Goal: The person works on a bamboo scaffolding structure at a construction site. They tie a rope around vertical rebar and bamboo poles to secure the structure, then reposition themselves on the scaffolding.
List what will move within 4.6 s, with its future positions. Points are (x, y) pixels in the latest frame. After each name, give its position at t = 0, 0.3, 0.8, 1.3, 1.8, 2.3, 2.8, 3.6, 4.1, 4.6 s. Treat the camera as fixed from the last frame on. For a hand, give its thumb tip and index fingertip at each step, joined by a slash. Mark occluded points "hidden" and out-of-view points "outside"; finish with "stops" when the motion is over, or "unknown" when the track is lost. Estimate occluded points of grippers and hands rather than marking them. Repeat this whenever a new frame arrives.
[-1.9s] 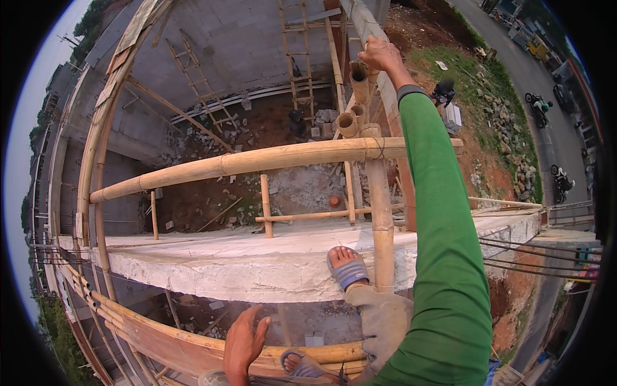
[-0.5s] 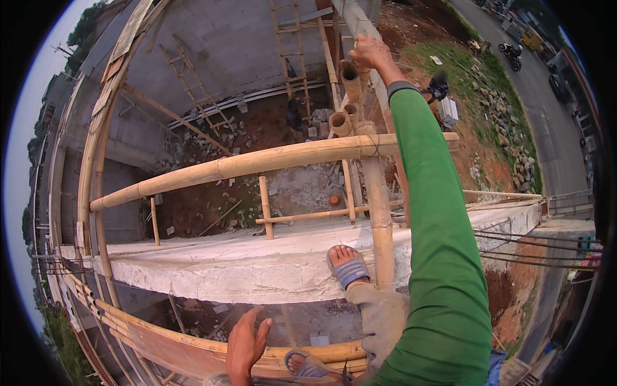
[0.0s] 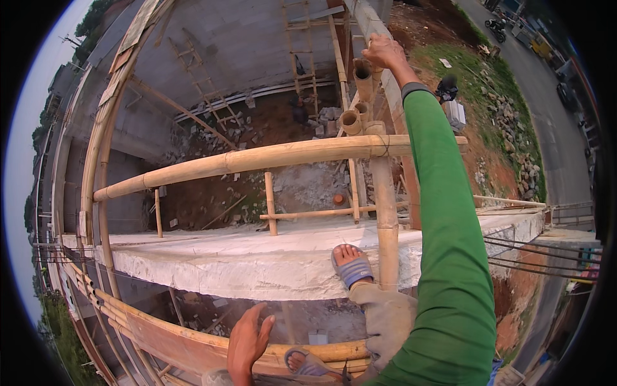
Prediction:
left hand: (271, 318)/(263, 307) (271, 318)/(263, 307) (271, 318)/(263, 307) (286, 288)/(281, 277) (350, 169)/(337, 137) (314, 241)/(311, 221) (227, 335)/(217, 325) (254, 341)/(243, 327) stops

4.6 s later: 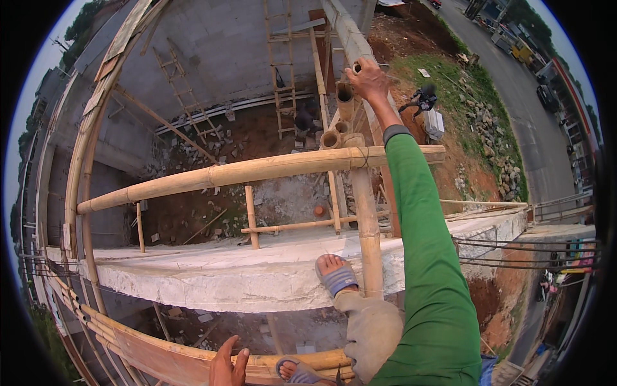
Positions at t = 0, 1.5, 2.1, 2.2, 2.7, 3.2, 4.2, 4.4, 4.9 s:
left hand: (246, 351)/(236, 340) (237, 364)/(239, 346) (242, 365)/(240, 345) (242, 367)/(240, 346) (244, 369)/(240, 345) (244, 362)/(241, 344) (245, 355)/(235, 343) stops

